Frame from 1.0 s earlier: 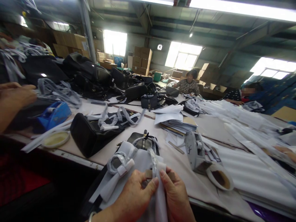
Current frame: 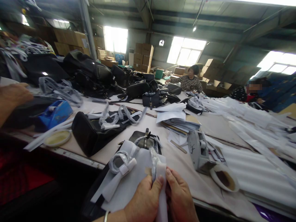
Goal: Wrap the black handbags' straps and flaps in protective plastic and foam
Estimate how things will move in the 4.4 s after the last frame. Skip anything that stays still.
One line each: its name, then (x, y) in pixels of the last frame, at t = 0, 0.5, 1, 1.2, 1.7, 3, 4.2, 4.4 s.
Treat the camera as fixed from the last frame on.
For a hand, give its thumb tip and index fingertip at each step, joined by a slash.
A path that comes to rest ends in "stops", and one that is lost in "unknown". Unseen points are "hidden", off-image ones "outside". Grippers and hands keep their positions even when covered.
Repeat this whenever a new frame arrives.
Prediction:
white foam strap wrap: (161, 187) (160, 185) (158, 186) (158, 189) (154, 197) (151, 207) (152, 204) (152, 202)
left hand: (165, 173)/(166, 178) (163, 174)/(164, 187) (161, 173)/(164, 183) (163, 175)/(164, 184) (157, 179)/(157, 189) (160, 187)/(160, 195) (159, 189)/(162, 191) (155, 180)/(161, 186)
right hand: (165, 171)/(159, 171) (165, 170)/(162, 159) (169, 187)/(166, 176) (169, 178)/(160, 181) (154, 177)/(153, 183) (155, 184)/(154, 189) (162, 193)/(156, 191) (163, 186)/(156, 188)

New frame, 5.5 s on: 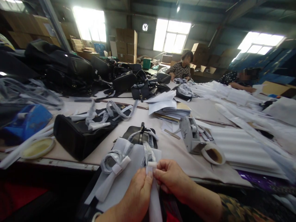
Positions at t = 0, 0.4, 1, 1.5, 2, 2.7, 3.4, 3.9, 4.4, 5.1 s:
white foam strap wrap: (154, 190) (154, 189) (152, 189) (151, 189) (150, 190) (150, 190) hidden hidden (151, 181) (154, 190)
left hand: (152, 171)/(156, 174) (153, 170)/(156, 176) (153, 169)/(157, 181) (152, 170)/(155, 184) stops
right hand: (149, 170)/(156, 173) (149, 169)/(155, 175) (146, 169)/(154, 174) (152, 176)/(156, 182) (149, 174)/(154, 180) (149, 172)/(154, 178) (204, 131)/(203, 134) (204, 137)/(205, 143) (192, 154)/(194, 160) (154, 170)/(157, 176)

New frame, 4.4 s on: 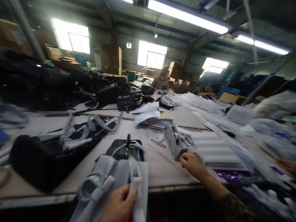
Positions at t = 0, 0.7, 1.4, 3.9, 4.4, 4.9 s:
black handbag: (113, 185) (113, 185) (113, 185) (125, 176) (129, 174) (127, 183)
white foam strap wrap: (137, 199) (141, 209) (141, 208) (134, 136) hidden hidden
left hand: (140, 185)/(142, 192) (136, 187)/(137, 195) (135, 190)/(137, 194) (109, 187)/(108, 175) unknown
right hand: (176, 161)/(178, 166) (140, 186)/(144, 191) (139, 187)/(142, 192) (165, 179)/(148, 154) (121, 210)/(115, 206) (160, 172)/(157, 159)

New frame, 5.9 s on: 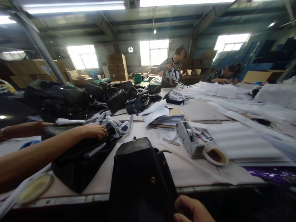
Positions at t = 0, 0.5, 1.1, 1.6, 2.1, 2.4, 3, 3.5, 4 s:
black handbag: (141, 184) (142, 193) (144, 190) (143, 187) (139, 194) (127, 199) (126, 178) (143, 180) (149, 183)
left hand: (117, 130)/(112, 138) (99, 128)/(105, 137) (119, 186)/(118, 180) (129, 152)/(126, 147) (124, 154)/(122, 151) (121, 151)/(121, 151) (104, 195)/(102, 175) (140, 173)/(143, 160) (144, 177)/(145, 157)

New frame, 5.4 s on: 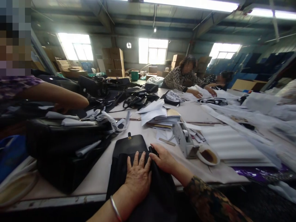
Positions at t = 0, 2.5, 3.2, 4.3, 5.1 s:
black handbag: (139, 179) (132, 171) (130, 174) (130, 174) (135, 171)
thin white protective sheet: hidden (126, 157) (126, 177) (133, 174) (137, 171)
left hand: (149, 171)/(151, 157) (139, 181)/(144, 171) (103, 164)/(109, 152) (142, 174)/(142, 158) (141, 175)/(140, 157)
right hand: (152, 154)/(150, 145) (133, 176)/(130, 177) (156, 186)/(149, 196) (140, 176)/(142, 156) (149, 152)/(152, 141)

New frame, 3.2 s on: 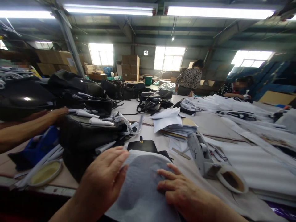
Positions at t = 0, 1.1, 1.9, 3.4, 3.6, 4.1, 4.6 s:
black handbag: (144, 182) (144, 182) (149, 179) (153, 190) stops
thin white protective sheet: (144, 185) (146, 182) (150, 180) (148, 172) (148, 170) (146, 171) (145, 173)
left hand: (125, 168)/(130, 156) (156, 184)/(155, 166) (154, 185)/(153, 165) (161, 172)/(159, 158) (162, 171)/(162, 156) (158, 170)/(156, 156) (154, 173)/(152, 159)
right hand: (173, 202)/(166, 212) (153, 186)/(155, 164) (163, 162)/(167, 150) (159, 183)/(157, 172) (152, 172)/(151, 161) (152, 168)/(151, 155) (151, 174)/(152, 158)

